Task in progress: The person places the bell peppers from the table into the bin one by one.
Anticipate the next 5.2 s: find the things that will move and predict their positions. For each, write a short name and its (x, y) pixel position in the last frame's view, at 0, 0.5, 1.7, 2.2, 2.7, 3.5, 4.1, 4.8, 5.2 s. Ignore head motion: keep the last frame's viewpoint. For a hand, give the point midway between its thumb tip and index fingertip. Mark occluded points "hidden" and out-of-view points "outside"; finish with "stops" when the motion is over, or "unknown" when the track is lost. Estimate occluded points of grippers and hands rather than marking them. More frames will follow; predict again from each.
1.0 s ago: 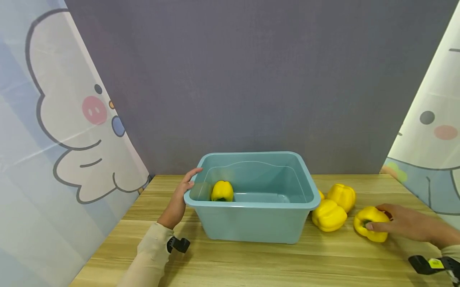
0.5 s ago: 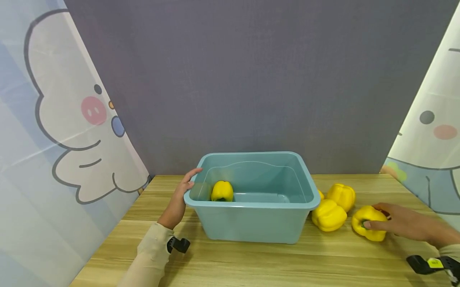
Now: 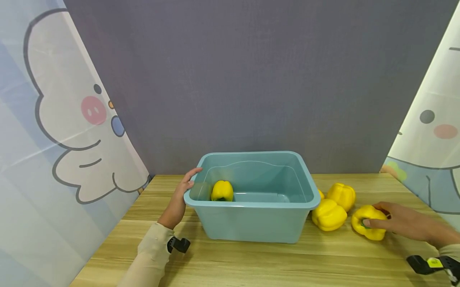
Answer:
yellow bell pepper: (369, 222) (369, 222) (365, 213) (364, 211) (361, 209) (358, 205) (356, 201) (354, 197) (353, 196)
right hand: (378, 216) (378, 214) (372, 207) (372, 204) (369, 202) (362, 199) (362, 195) (361, 191) (361, 189)

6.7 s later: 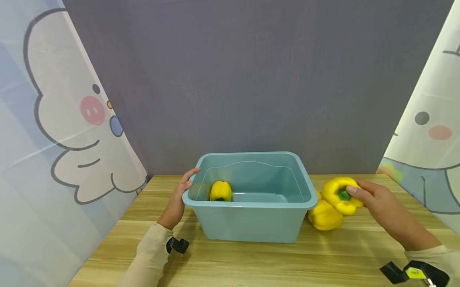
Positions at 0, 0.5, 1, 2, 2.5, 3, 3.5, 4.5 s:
yellow bell pepper: (343, 195) (342, 194) (336, 190) (324, 175) (316, 172) (309, 172) (302, 168) hidden
right hand: (352, 189) (351, 186) (346, 186) (332, 170) (323, 166) (313, 166) (304, 164) unknown

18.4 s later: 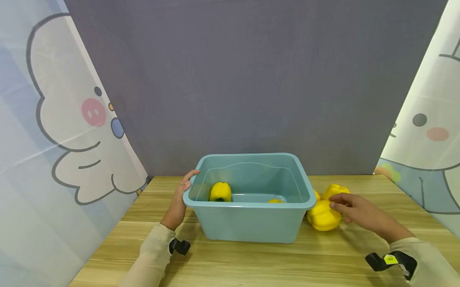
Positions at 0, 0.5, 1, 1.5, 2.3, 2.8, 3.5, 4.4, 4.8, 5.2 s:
right hand: (334, 206) (333, 210) (330, 211) (330, 215) (329, 219) (329, 221) stops

